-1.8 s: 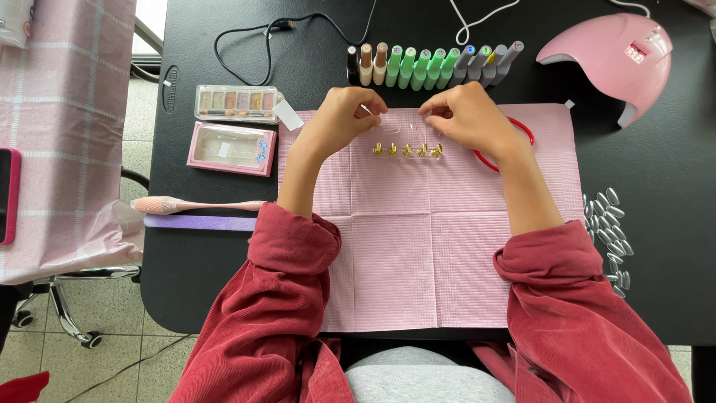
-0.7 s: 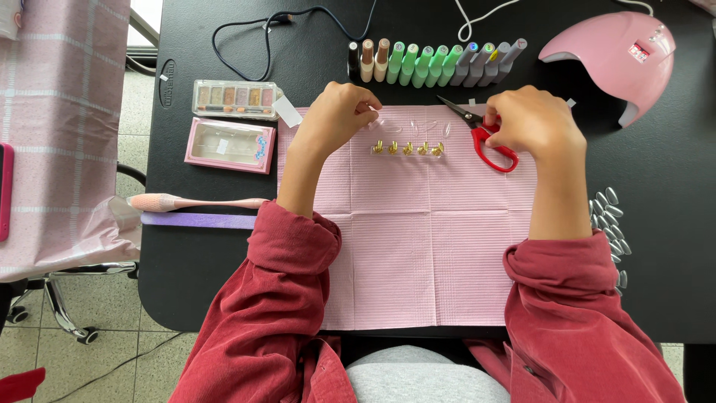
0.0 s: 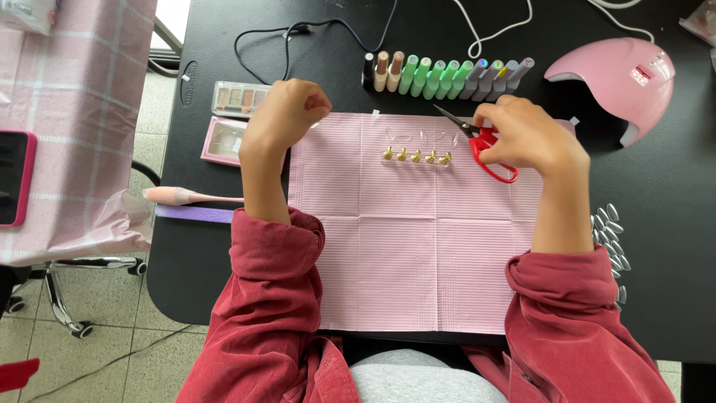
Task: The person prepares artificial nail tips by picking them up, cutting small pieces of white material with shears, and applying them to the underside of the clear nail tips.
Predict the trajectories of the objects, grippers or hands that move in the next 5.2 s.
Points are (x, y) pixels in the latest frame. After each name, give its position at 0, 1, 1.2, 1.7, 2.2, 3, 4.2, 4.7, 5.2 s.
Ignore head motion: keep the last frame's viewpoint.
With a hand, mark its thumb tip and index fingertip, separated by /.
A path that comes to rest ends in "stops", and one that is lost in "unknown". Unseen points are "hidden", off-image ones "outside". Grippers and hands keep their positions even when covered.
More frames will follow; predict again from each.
red-handled scissors: (483, 140) (448, 134) (451, 134) (467, 112) (467, 105) (466, 110) (456, 128) stops
white adhesive strip: (305, 114) (308, 114) (310, 109) (389, 102) (425, 107) (411, 93) (413, 78) (412, 85) (409, 88)
left hand: (323, 116)/(329, 112) (298, 99)/(304, 103) (293, 96)/(305, 99) (378, 96)/(380, 90) (410, 109)/(416, 99) (426, 98)/(422, 92) (425, 73)/(423, 66) (421, 82)/(417, 78) (417, 88)/(414, 82)
right hand: (479, 162)/(482, 126) (458, 152)/(436, 120) (461, 152)/(438, 121) (445, 144)/(454, 99) (437, 115)/(455, 96) (429, 125)/(451, 96) (419, 147)/(448, 121) (421, 148)/(447, 127) (423, 148)/(448, 133)

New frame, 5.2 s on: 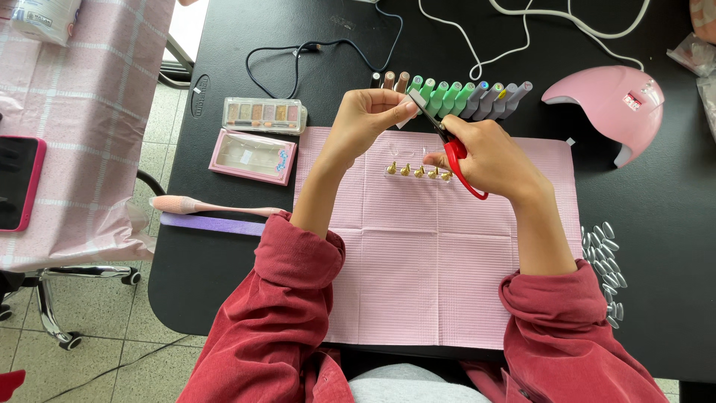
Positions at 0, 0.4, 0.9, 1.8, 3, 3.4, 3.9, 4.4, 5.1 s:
red-handled scissors: (453, 147) (474, 139) (454, 148) (450, 153) (456, 159) (469, 157) (481, 151) (467, 148) (469, 148)
white adhesive strip: (411, 107) (384, 117) (303, 112) (306, 120) stops
small white adhesive piece: hidden (442, 85) (421, 103) (415, 109) (411, 131) (420, 129) (427, 112) (426, 85) (428, 94)
left hand: (418, 107)/(415, 102) (389, 119)/(388, 113) (302, 108)/(305, 113) (301, 126)/(325, 115) (406, 132)/(402, 128) (419, 122)/(415, 125) (420, 109)/(417, 113) (415, 91)/(426, 89) (421, 96)/(432, 97)
right hand: (423, 164)/(447, 150) (444, 153)/(471, 140) (425, 166)/(468, 152) (424, 171)/(463, 157) (430, 184)/(438, 148) (452, 203)/(450, 142) (459, 211)/(466, 126) (432, 159)/(457, 152) (435, 160)/(464, 155)

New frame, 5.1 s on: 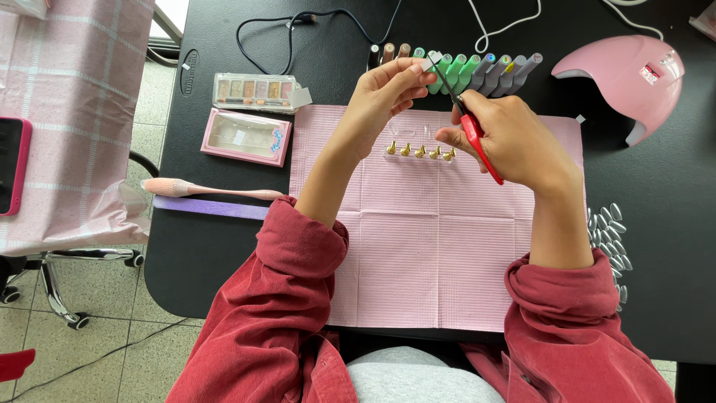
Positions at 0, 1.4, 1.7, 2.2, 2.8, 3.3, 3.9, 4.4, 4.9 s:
red-handled scissors: (469, 122) (466, 129) (462, 128) (475, 129) (426, 205) (431, 211) stops
small white adhesive piece: (434, 56) hidden hidden (425, 78) (414, 78) (420, 94) (431, 95) (426, 99) (419, 102)
small white adhesive piece: (426, 64) (409, 50) (401, 50) (399, 53) (396, 53) (402, 65) hidden hidden hidden
left hand: (418, 67)/(430, 67) (417, 87)/(409, 56) (415, 77)/(400, 57) (423, 66)/(401, 58) (409, 73)/(395, 62) (408, 86)/(398, 74) (426, 107)/(430, 100) (405, 104)/(407, 99) (382, 125)/(398, 104)
right hand: (434, 136)/(464, 130) (433, 158)/(468, 125) (433, 172)/(458, 113) (457, 181)/(461, 105) (434, 220)/(427, 194) (444, 196)/(444, 204) (433, 92)/(437, 91) (427, 96)/(431, 102) (423, 105)/(424, 106)

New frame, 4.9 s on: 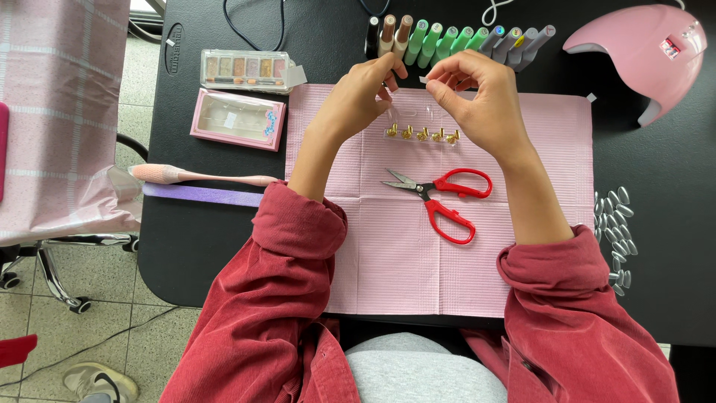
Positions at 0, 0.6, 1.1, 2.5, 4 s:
small white adhesive piece: (423, 79) (426, 77) (450, 58) (452, 63) (455, 66)
small white adhesive piece: hidden (400, 83) (404, 48) (414, 48) (415, 49)
clear nail tip: (393, 113) (416, 88) (440, 62) (449, 66) (452, 67)
left hand: (382, 105)/(399, 82) (395, 100)/(408, 71) (426, 57)/(401, 24) (442, 61)/(400, 21) (442, 63)/(404, 26)
right hand: (427, 83)/(428, 84) (429, 87)/(428, 82) (452, 55)/(451, 61) (454, 59)/(459, 66) (461, 64)/(479, 45)

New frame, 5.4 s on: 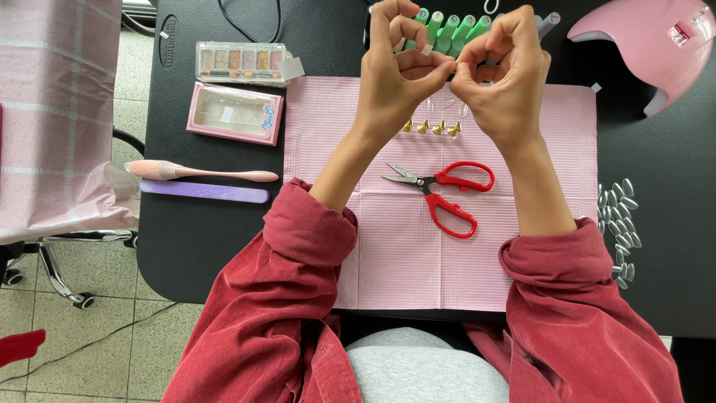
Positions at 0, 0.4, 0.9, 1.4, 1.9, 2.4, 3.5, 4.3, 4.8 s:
small white adhesive piece: (426, 49) (423, 49) (409, 66) (413, 77) (426, 68) (439, 64) (457, 44) (440, 59) (441, 56)
clear nail tip: (454, 66) (450, 68) (443, 87) (434, 92) stops
clear nail tip: hidden hidden hidden hidden hidden (430, 67) (431, 63) (436, 62) (441, 57)
left hand: (455, 64)/(417, 19) (451, 65)/(416, 18) (406, 95)/(410, 48) (405, 102)/(415, 61) (424, 95)/(429, 43) (424, 63)/(410, 10) (439, 72)/(433, 25) (447, 70)/(439, 26) (446, 63)/(446, 33)
right hand: (459, 64)/(493, 49) (455, 67)/(489, 49) (450, 78)/(437, 80) (443, 77)/(434, 77) (426, 70)/(428, 63) (439, 60)/(446, 48) (463, 42)/(462, 46) (444, 55)/(448, 62) (445, 53)/(449, 61)

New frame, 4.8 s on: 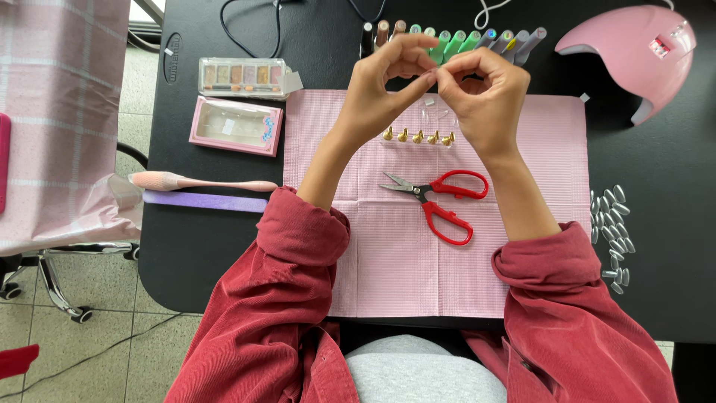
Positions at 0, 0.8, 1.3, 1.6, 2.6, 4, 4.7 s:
small white adhesive piece: (434, 71) (431, 64) (435, 64) (435, 64) hidden (414, 101) (412, 109)
clear nail tip: (433, 72) (431, 65) (435, 65) (435, 66) hidden (413, 102) (412, 110)
left hand: (438, 77)/(437, 49) (430, 69)/(432, 62) (431, 70)/(434, 65) (429, 69)/(431, 65) (435, 87)/(438, 76) (394, 100)/(399, 104) (421, 96)/(424, 89)
right hand: (437, 68)/(442, 75) (437, 62)/(436, 66) (437, 65)/(436, 70) (438, 65)/(441, 66) (440, 76)/(437, 81) (423, 99)/(412, 92) (421, 92)/(421, 99)

